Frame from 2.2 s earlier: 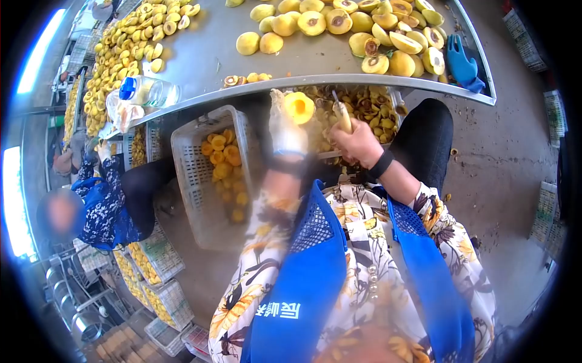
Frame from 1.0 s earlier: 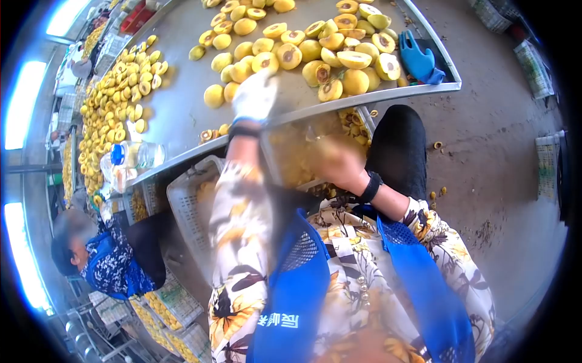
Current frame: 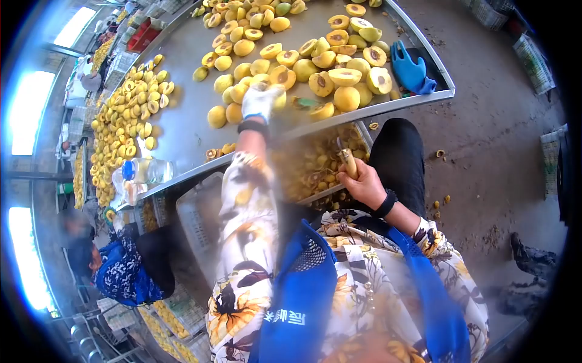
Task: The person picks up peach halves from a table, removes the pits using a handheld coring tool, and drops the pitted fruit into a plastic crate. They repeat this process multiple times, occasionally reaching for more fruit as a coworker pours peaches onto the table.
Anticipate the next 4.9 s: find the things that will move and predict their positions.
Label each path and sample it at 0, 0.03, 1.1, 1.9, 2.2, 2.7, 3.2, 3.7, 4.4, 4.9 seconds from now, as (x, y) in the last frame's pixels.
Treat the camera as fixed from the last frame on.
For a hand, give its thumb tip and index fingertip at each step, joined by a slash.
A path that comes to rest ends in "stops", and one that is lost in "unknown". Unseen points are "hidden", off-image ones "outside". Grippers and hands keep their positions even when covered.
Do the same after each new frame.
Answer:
wooden-handled coring tool: (348, 161) (348, 160) (325, 156) (307, 163) (301, 165) (303, 167) (291, 175) (292, 181) (301, 183) (306, 184)
yellow peach half: (276, 96) (272, 97) (283, 186) (292, 148) (284, 151) (291, 153) (283, 158) (293, 159) (205, 216) hidden
yellow peach half: (235, 113) (235, 113) (235, 113) (235, 113) (235, 113) (235, 113) (235, 113) (235, 113) (235, 113) (246, 126)
left hand: (281, 87)/(272, 85) (274, 88)/(270, 87) (267, 169)/(285, 176) (261, 153)/(285, 136) (271, 154)/(279, 143) (286, 157)/(280, 146) (265, 153)/(273, 148) (275, 146)/(285, 146) (189, 196)/(186, 198) (248, 115)/(232, 106)
right hand: (341, 175)/(344, 170) (340, 173)/(343, 169) (323, 173)/(334, 166) (293, 165)/(301, 156) (300, 178)/(314, 172) (311, 186)/(317, 176) (290, 190)/(296, 185) (287, 200)/(288, 194) (296, 193)/(294, 180) (308, 199)/(316, 192)

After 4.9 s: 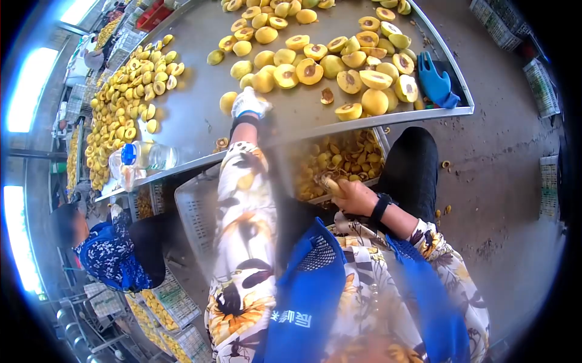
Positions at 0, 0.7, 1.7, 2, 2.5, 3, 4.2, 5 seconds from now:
wooden-handled coring tool: (330, 185) (308, 162) (303, 184) (325, 180) (335, 173) (307, 135) (310, 178) (313, 186)
yellow peach half: (267, 118) (295, 150) (274, 162) hidden hidden hidden hidden hidden
yellow peach half: (228, 103) (228, 103) (228, 103) (228, 103) (240, 107) (293, 149) (301, 159) (300, 161)
left hand: (268, 106)/(251, 94) (272, 137)/(291, 137) (248, 151)/(269, 149) (201, 165)/(190, 167) (244, 92)/(239, 90) (263, 136)/(292, 130) (282, 147)/(293, 146) (290, 143)/(304, 155)
right hand: (331, 201)/(338, 194) (316, 182)/(323, 171) (302, 202)/(301, 202) (323, 194)/(330, 184) (332, 187)/(339, 176) (299, 154)/(306, 136) (308, 192)/(311, 187) (304, 202)/(303, 202)

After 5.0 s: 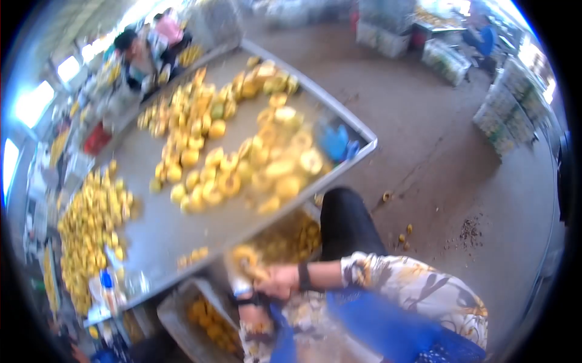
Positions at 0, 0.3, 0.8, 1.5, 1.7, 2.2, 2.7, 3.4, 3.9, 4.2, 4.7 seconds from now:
wooden-handled coring tool: (260, 274) (268, 267) (289, 248) (278, 231) (274, 225) (270, 254) (263, 265) (267, 271) (263, 266) (265, 268) (279, 236)
yellow peach half: (268, 206) (268, 206) (268, 220) (267, 240) (256, 243) (256, 244) (252, 252) (263, 250) (215, 277) hidden hidden
yellow peach half: (212, 191) (212, 191) (212, 191) (212, 191) (212, 191) (212, 191) (212, 191) (212, 191) (212, 191) (212, 191) (217, 202)
left hand: (230, 247)/(245, 252) (174, 295)/(170, 299) (286, 199)/(275, 196) (254, 236)/(261, 224) (235, 240)/(252, 232) (242, 249)/(245, 238) (232, 251)/(240, 247) (244, 245)/(253, 243) (197, 276)/(209, 271) (174, 252)/(163, 251) (215, 203)/(205, 199)
right hand: (258, 288)/(258, 289) (273, 283)/(276, 283) (293, 264)/(292, 260) (275, 237)/(272, 229) (275, 240)/(285, 231) (281, 271)/(284, 260) (268, 278)/(269, 271) (269, 286)/(271, 285) (268, 281)/(268, 281) (269, 280)/(271, 275) (277, 250)/(279, 238)

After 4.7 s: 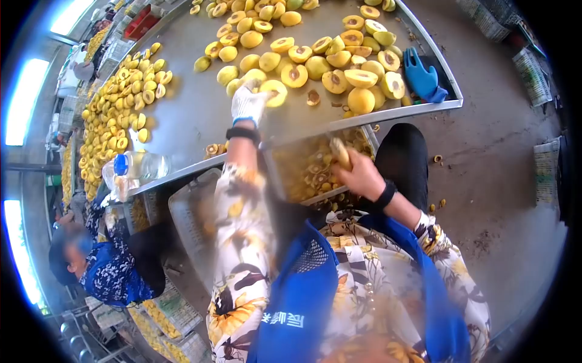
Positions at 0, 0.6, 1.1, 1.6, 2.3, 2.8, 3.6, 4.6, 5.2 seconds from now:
wooden-handled coring tool: (339, 152) (304, 147) (304, 168) (307, 154) (291, 168) (298, 182) (296, 184) (294, 186) (291, 167)
yellow peach half: (272, 93) (288, 151) (297, 151) (294, 175) (280, 153) (291, 163) (300, 162) (272, 162) (255, 178)
left hand: (273, 92)/(261, 85) (261, 151)/(275, 140) (289, 152)/(281, 140) (272, 139)/(298, 152) (249, 155)/(267, 143) (279, 149)/(290, 149) (282, 146)/(292, 152) (235, 165)/(265, 154) (238, 182)/(243, 176)
right hand: (333, 167)/(338, 154) (298, 163)/(306, 156) (312, 185)/(317, 175) (302, 172)/(305, 149) (295, 186)/(304, 174) (305, 195)/(309, 183) (297, 204)/(296, 199) (291, 202)/(289, 195) (286, 185)/(287, 176)

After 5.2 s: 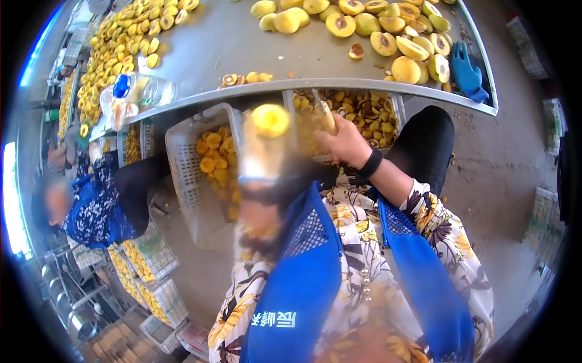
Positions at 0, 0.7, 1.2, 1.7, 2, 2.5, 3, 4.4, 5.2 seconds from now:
wooden-handled coring tool: (325, 114) (389, 124) (413, 74) (368, 106) (357, 117) (358, 108) (352, 114) (339, 133) (346, 90)
yellow peach half: (340, 25) (360, 54) (378, 87) (359, 93) (350, 96) (341, 88) (345, 97) hidden hidden
yellow peach half: (286, 22) (286, 22) (286, 22) (286, 22) (286, 22) (286, 22) (286, 22) (286, 22) (299, 55)
left hand: (259, 117)/(264, 113) (363, 23)/(344, 9) (398, 70)/(395, 62) (357, 85)/(367, 85) (344, 92)/(360, 86) (346, 87)/(340, 76) (337, 76)/(345, 77) (217, 108)/(210, 114) (282, 34)/(299, 31)
right hand: (316, 132)/(317, 123) (382, 142)/(383, 128) (399, 87)/(398, 66) (377, 121)/(376, 105) (367, 128)/(372, 123) (360, 133)/(373, 125) (357, 142)/(365, 135) (331, 152)/(337, 153) (345, 106)/(356, 101)

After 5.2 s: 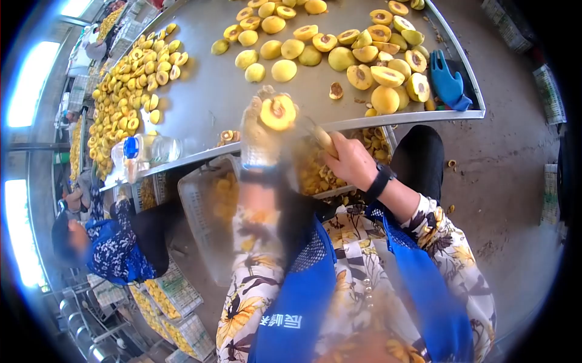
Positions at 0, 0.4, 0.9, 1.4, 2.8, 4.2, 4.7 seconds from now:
wooden-handled coring tool: (323, 139) (318, 142) (316, 159) (321, 169) (374, 170) (344, 155) (338, 156)
yellow peach half: (277, 112) (303, 134) (304, 148) (313, 147) hidden hidden hidden
yellow peach half: (359, 76) (359, 76) (359, 76) (359, 76) hidden (334, 137) (331, 138)
left hand: (256, 100)/(272, 92) (283, 119)/(300, 118) (293, 111)/(314, 126) (301, 128)/(308, 132) (366, 85)/(364, 67) (339, 144)/(326, 126) (326, 134)/(322, 121)
right hand: (323, 154)/(333, 147) (324, 161)/(334, 155) (319, 179)/(324, 170) (323, 184)/(319, 185) (372, 184)/(376, 179) (345, 171)/(355, 164) (342, 175)/(348, 165)

